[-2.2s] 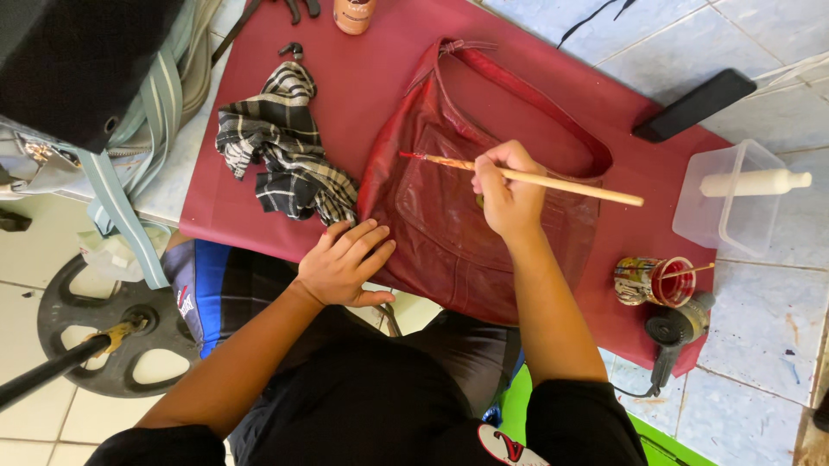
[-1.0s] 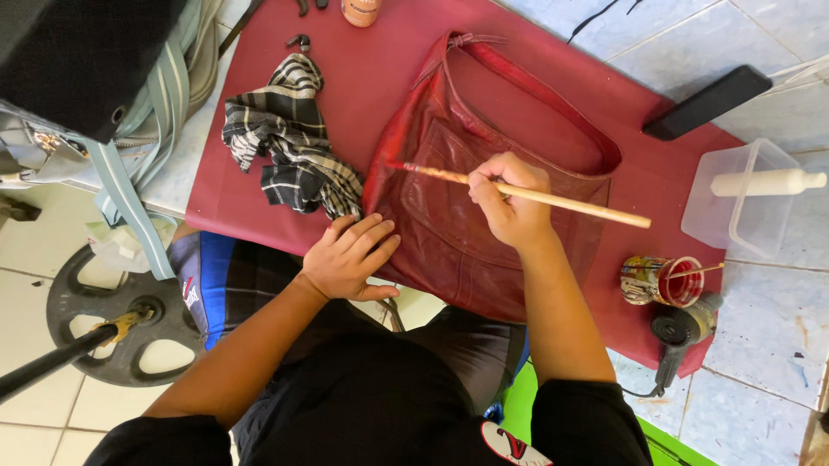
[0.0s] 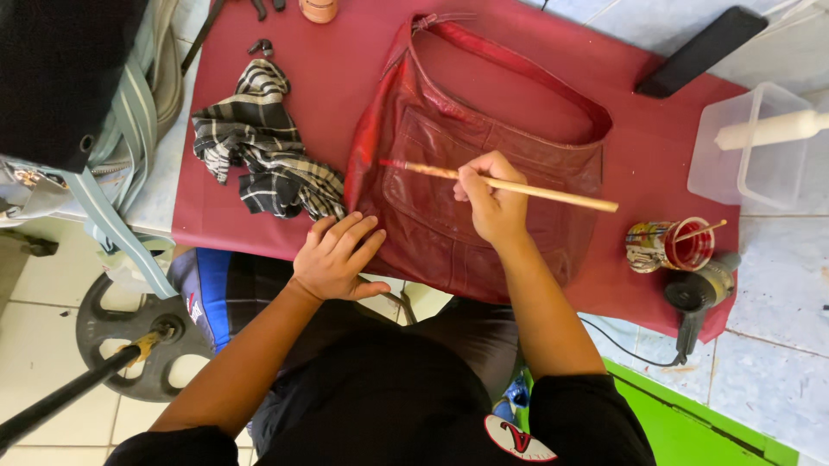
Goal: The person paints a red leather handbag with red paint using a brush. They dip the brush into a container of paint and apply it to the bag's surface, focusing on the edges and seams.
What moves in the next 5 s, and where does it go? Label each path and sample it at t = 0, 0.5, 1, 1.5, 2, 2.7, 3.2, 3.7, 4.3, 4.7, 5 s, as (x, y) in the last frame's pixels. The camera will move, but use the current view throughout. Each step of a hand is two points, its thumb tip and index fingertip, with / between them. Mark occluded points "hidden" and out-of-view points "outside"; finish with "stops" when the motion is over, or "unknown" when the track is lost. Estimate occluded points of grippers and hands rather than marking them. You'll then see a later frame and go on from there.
long wooden paintbrush: (499, 184) (490, 158) (507, 149) (511, 150) (499, 147) (495, 142) (506, 144) (491, 135) (471, 138) (484, 135) (484, 135)
right hand: (464, 168)/(463, 178) (460, 133)/(457, 137) (465, 125)/(463, 136) (473, 128)/(470, 138) (452, 123)/(453, 132) (460, 121)/(461, 127) (474, 117)/(472, 125) (455, 101)/(454, 106) (439, 107)/(440, 111) (456, 104)/(455, 108) (457, 102)/(456, 107)

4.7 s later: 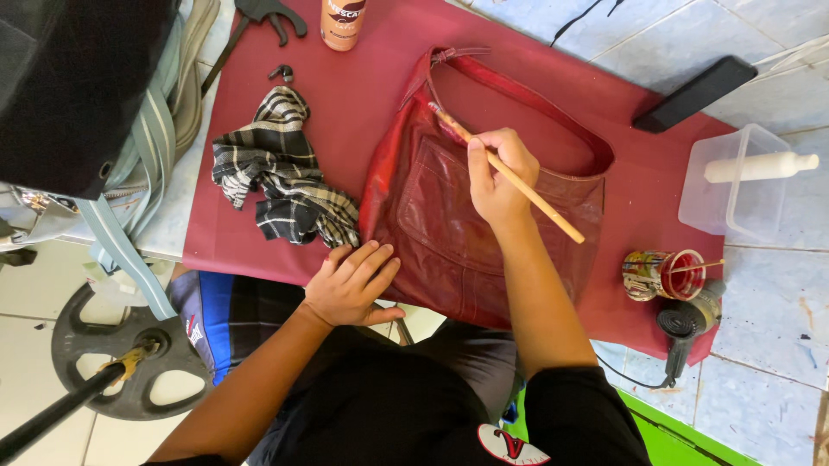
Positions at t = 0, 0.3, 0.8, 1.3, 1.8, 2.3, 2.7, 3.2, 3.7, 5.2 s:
long wooden paintbrush: (505, 171) (505, 170) (514, 176) (500, 167) (512, 179) (510, 185) (513, 180) (492, 197) (500, 190) (566, 237)
right hand: (479, 140)/(478, 144) (480, 138)/(479, 142) (473, 152)/(475, 160) (465, 145)/(467, 150) (479, 153)/(480, 159) (470, 168)/(472, 176) (477, 159)/(477, 165) (456, 173)/(460, 183) (466, 168)/(470, 176) (573, 232)/(568, 235)

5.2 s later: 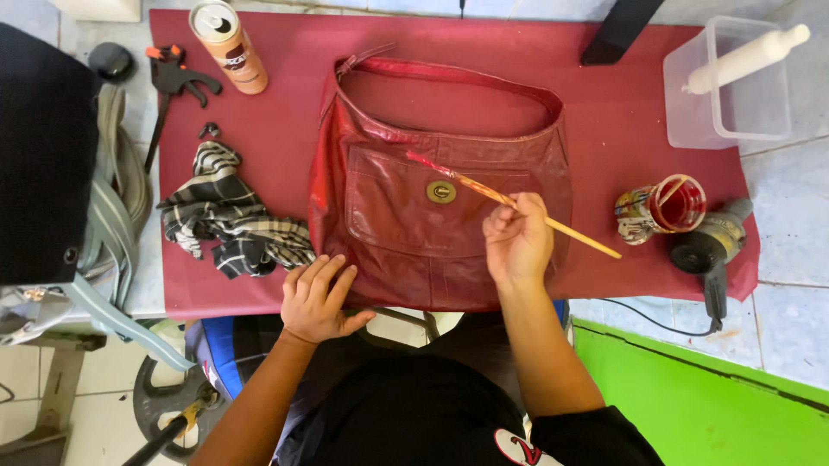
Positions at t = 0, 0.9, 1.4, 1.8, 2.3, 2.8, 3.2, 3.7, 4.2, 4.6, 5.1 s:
long wooden paintbrush: (513, 203) (449, 175) (437, 129) (422, 124) (433, 123) (425, 132) (427, 141) stops
right hand: (519, 195)/(515, 200) (410, 156)/(409, 153) (396, 116)/(394, 118) (384, 112)/(384, 114) (392, 111)/(392, 116) (387, 122)/(389, 128) (392, 131)/(391, 137) (393, 141)/(393, 146) stops

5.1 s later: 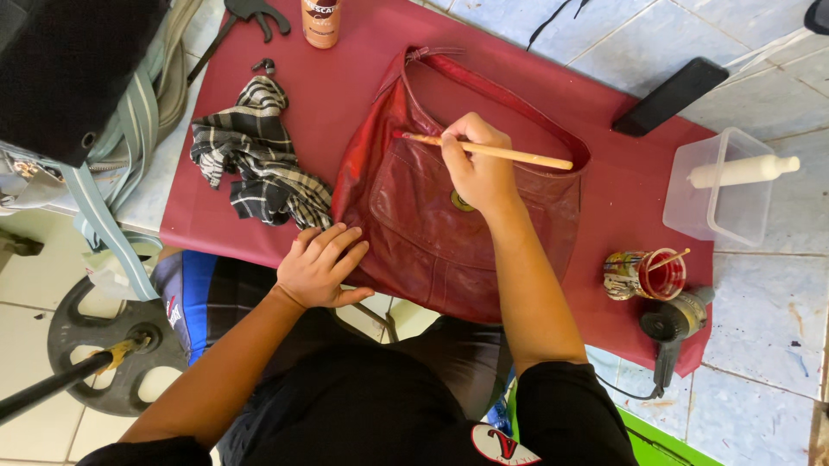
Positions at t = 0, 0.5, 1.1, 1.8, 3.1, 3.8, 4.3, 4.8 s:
long wooden paintbrush: (483, 149) (479, 151) (468, 191) (452, 194) (454, 201) (475, 201) (462, 192) (458, 184)
right hand: (448, 136)/(446, 139) (447, 137)/(443, 140) (428, 187)/(426, 192) (407, 177)/(406, 181) (405, 189)/(406, 198) (436, 186)/(436, 193) (417, 176)/(415, 182) (409, 169)/(406, 174)

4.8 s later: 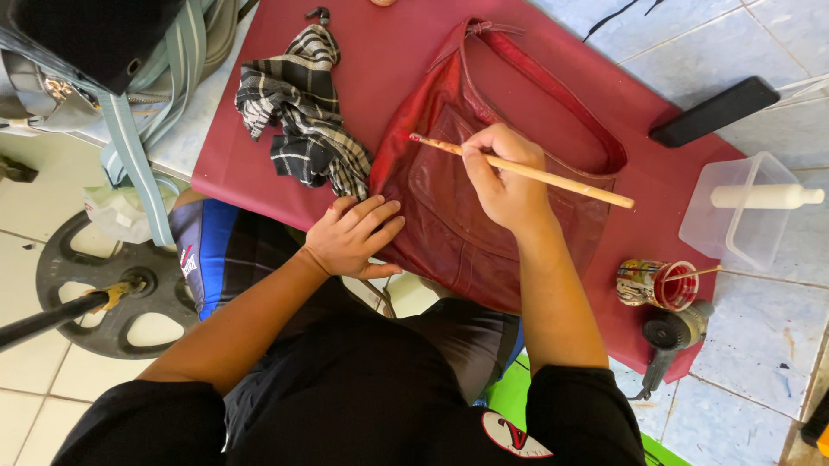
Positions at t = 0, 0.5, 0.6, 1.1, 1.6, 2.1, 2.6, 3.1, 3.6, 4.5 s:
long wooden paintbrush: (519, 170) (514, 198) (516, 212) (499, 232) (491, 243) (502, 254) (500, 230) (498, 219) (493, 242) (491, 241)
right hand: (470, 147)/(467, 151) (472, 174)/(468, 180) (470, 189)/(468, 200) (484, 210)/(482, 211) (478, 219)/(474, 222) (486, 230)/(482, 234) (486, 200)/(484, 199) (471, 186)/(468, 191) (476, 219)/(469, 220) (477, 216)/(470, 218)

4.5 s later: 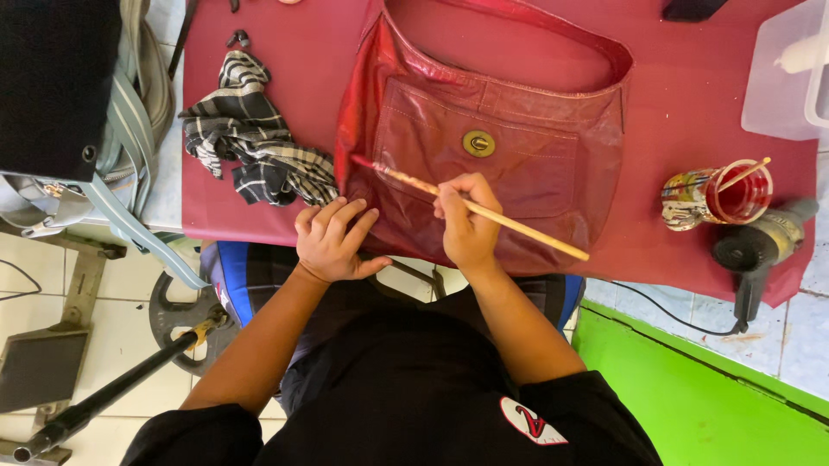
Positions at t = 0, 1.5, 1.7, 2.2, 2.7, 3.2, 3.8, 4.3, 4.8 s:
long wooden paintbrush: (470, 207) (468, 163) (477, 163) (473, 179) (463, 194) (472, 188) (470, 203) (456, 218) (450, 225)
right hand: (446, 185)/(441, 189) (437, 144)/(434, 142) (450, 142)/(447, 140) (437, 158)/(434, 163) (435, 174)/(430, 176) (440, 164)/(434, 169) (445, 182)/(439, 184) (432, 194)/(427, 198) (425, 201)/(422, 208)

